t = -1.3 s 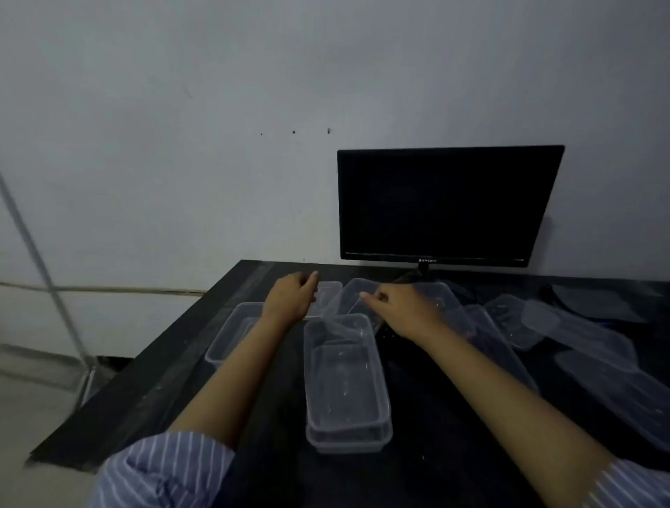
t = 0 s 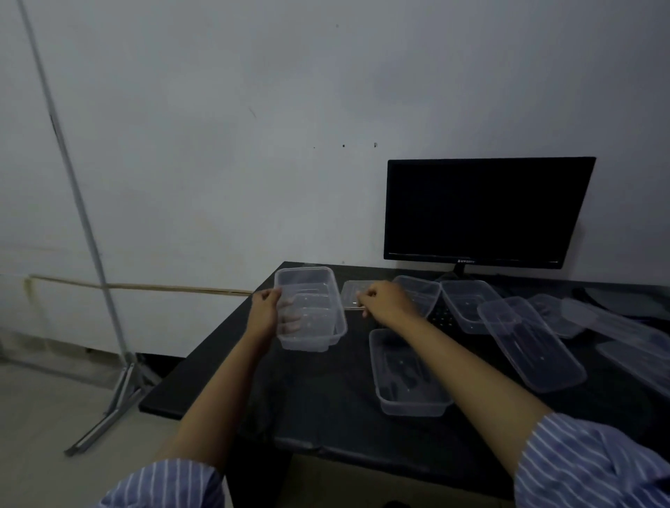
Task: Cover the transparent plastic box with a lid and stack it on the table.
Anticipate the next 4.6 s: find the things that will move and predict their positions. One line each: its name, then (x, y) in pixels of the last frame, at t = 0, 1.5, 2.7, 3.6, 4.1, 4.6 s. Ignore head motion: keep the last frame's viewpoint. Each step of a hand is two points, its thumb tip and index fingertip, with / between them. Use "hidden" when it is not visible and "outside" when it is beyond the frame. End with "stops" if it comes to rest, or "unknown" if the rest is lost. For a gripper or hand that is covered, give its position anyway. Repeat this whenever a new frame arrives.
transparent plastic box: (310, 305) (336, 294) (348, 295) (360, 289) (354, 295) (367, 318)
transparent plastic lid: (358, 294) (342, 267) (346, 283) (358, 284) (352, 292) (366, 317)
left hand: (281, 287)/(282, 294) (310, 271)/(322, 287) (341, 279)/(338, 271) (340, 263)/(359, 296) (318, 245)/(333, 275) (345, 252)/(344, 264)
right hand: (362, 293)/(363, 311) (359, 287)/(356, 273) (362, 312)/(357, 295) (392, 272)/(374, 300) (376, 259)/(364, 296) (373, 248)/(366, 288)

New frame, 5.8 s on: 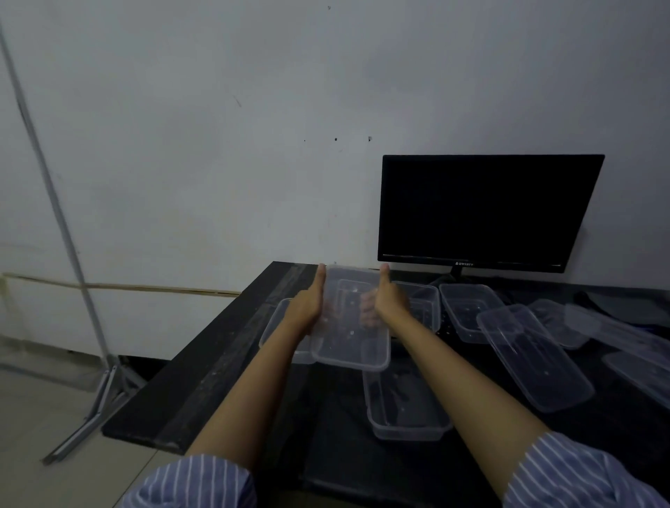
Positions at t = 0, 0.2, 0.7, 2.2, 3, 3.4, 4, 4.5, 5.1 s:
transparent plastic box: (352, 320) (346, 317) (319, 308) (248, 370) stops
transparent plastic lid: (352, 317) (346, 314) (319, 303) (250, 359) (244, 361) stops
transparent plastic box: (286, 331) (286, 331) (286, 331) (312, 323) (369, 324) (435, 324) (467, 326) (448, 314) (434, 316)
transparent plastic lid: (535, 357) (535, 357) (535, 357) (535, 357) (535, 357) (535, 357) (528, 356) (510, 307) (422, 291)
left hand: (324, 255)/(330, 289) (313, 272)/(316, 304) (286, 264)/(298, 292) (227, 343)/(229, 359) (344, 293)/(356, 300) (389, 291)/(402, 297) (411, 297)/(420, 302) (394, 289)/(409, 297) (382, 285)/(405, 293)
right hand: (384, 260)/(362, 301) (375, 257)/(351, 299) (356, 274)/(335, 312) (343, 310)/(347, 323) (394, 293)/(393, 316) (486, 308)/(499, 313) (520, 347)/(553, 327) (534, 277)/(527, 279) (451, 287)/(442, 289)

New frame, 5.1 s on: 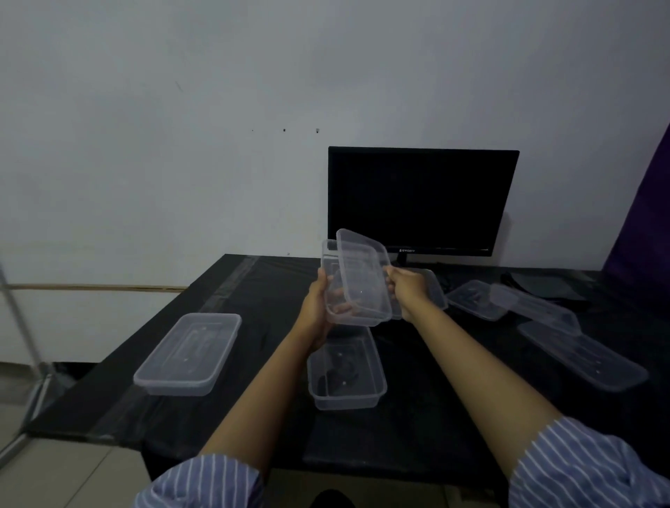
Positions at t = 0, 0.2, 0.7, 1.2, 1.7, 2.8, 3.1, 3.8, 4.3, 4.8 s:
transparent plastic box: (353, 286) (352, 289) (345, 290) (343, 292) (341, 283) (321, 305) (323, 309) (316, 322) (301, 323) (242, 308)
transparent plastic lid: (364, 274) (357, 281) (350, 280) (346, 282) (341, 277) (321, 301) (324, 306) (317, 320) (302, 321) (244, 304)
left hand: (324, 269)/(348, 276) (323, 270)/(352, 278) (330, 270)/(353, 274) (344, 281)/(350, 278) (338, 282)/(348, 277) (291, 251)/(301, 262) (294, 248)/(312, 282) (293, 251)/(295, 272) (295, 252)/(287, 274) (212, 236)/(214, 266)
right hand: (390, 270)/(383, 272) (382, 270)/(377, 271) (375, 268)/(372, 269) (370, 271)/(366, 273) (373, 261)/(360, 284) (343, 239)/(331, 280) (340, 239)/(329, 270) (318, 255)/(319, 276) (316, 252)/(309, 296) (272, 266)/(260, 313)

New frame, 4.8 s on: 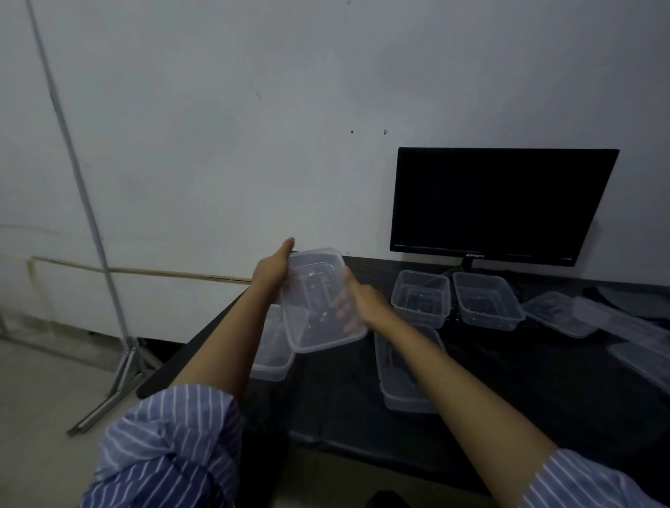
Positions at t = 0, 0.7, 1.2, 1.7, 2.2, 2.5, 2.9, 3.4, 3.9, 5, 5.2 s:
transparent plastic box: (321, 302) (274, 302) (269, 326) (285, 324) stops
transparent plastic lid: (321, 299) (274, 296) (268, 319) (285, 316) stops
transparent plastic box: (408, 370) (408, 370) (408, 370) (408, 370) (408, 370) (408, 370) (419, 371) (451, 323) (548, 299) (547, 274) (530, 270)
transparent plastic lid: (623, 324) (623, 324) (623, 324) (623, 324) (623, 324) (623, 324) (623, 324) (623, 324) (623, 324) (616, 258) (602, 232)
left hand: (291, 233)/(288, 261) (249, 272)/(244, 298) (252, 299)/(237, 314) (267, 306)/(254, 313) (281, 272)/(277, 276) (356, 271)/(356, 276) (394, 331)/(378, 342) (422, 290)/(412, 291) (496, 279)/(504, 282) (500, 260)/(499, 262) (486, 258)/(482, 253)
right hand: (347, 263)/(332, 309) (302, 292)/(299, 308) (294, 309)/(301, 328) (308, 312)/(313, 318) (348, 293)/(345, 304) (420, 288)/(416, 303) (436, 342)/(448, 354) (479, 305)/(480, 323) (591, 298)/(584, 314) (633, 264)/(628, 265) (633, 222)/(624, 220)

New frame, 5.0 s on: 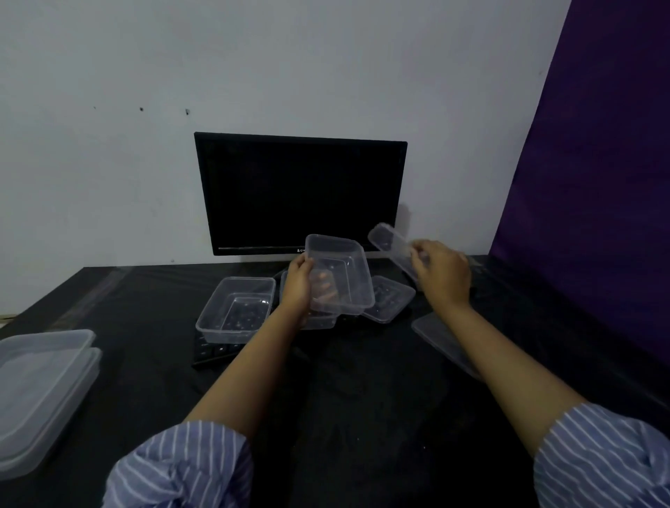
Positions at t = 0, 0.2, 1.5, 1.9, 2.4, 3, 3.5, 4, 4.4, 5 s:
transparent plastic box: (338, 274) (321, 273) (264, 289) (267, 286) (249, 307) (264, 334) (259, 341) (270, 315) (245, 293) (197, 292)
transparent plastic lid: (396, 249) (376, 228) (275, 274) (274, 275) (255, 300) (270, 328) (265, 335) (273, 310) (248, 286) (199, 284)
left hand: (311, 258)/(315, 258) (296, 258)/(297, 252) (258, 270)/(255, 252) (260, 276)/(264, 260) (209, 239)/(240, 276) (236, 268)/(265, 294) (251, 263)/(250, 284) (240, 278)/(256, 308) (206, 266)/(235, 298) (162, 266)/(187, 285)
right hand: (415, 250)/(414, 252) (406, 213)/(402, 211) (311, 267)/(305, 264) (312, 262)/(304, 259) (288, 280)/(274, 288) (284, 252)/(276, 284) (266, 259)/(269, 272) (299, 248)/(289, 280) (293, 260)/(273, 302) (231, 263)/(233, 283)

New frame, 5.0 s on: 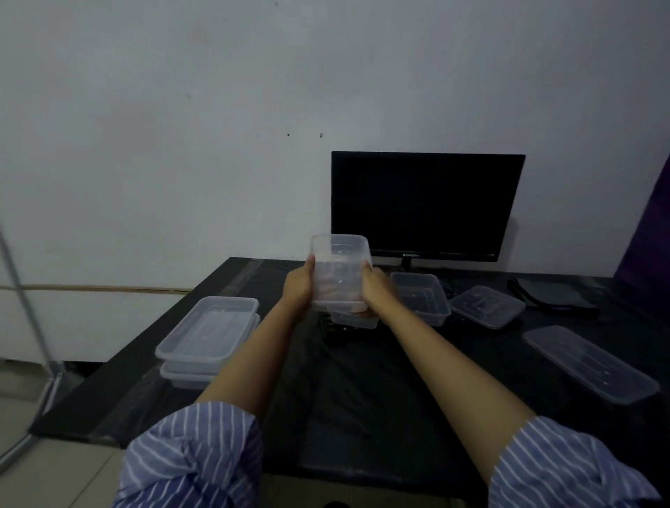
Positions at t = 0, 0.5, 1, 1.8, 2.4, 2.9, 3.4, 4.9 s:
transparent plastic box: (340, 275) (256, 285) (212, 320) stops
transparent plastic lid: (340, 270) (256, 277) (212, 309) stops
transparent plastic box: (420, 297) (420, 297) (420, 297) (420, 297) (420, 297) (427, 296) (453, 291) (477, 294)
transparent plastic lid: (590, 363) (590, 363) (590, 363) (590, 363) (590, 363) (590, 363) (590, 363) (562, 300)
left hand: (314, 253)/(327, 271) (228, 264)/(228, 270) (178, 300)/(180, 307) (226, 261)/(229, 260) (359, 291)/(361, 297) (382, 296)/(389, 307) (433, 286)/(436, 295) (457, 295)/(460, 299)
right hand: (364, 256)/(358, 275) (279, 281)/(282, 291) (238, 310)/(246, 317) (288, 298)/(289, 312) (402, 308)/(411, 304) (425, 300)/(432, 310) (466, 301)/(468, 306) (596, 276)/(588, 281)

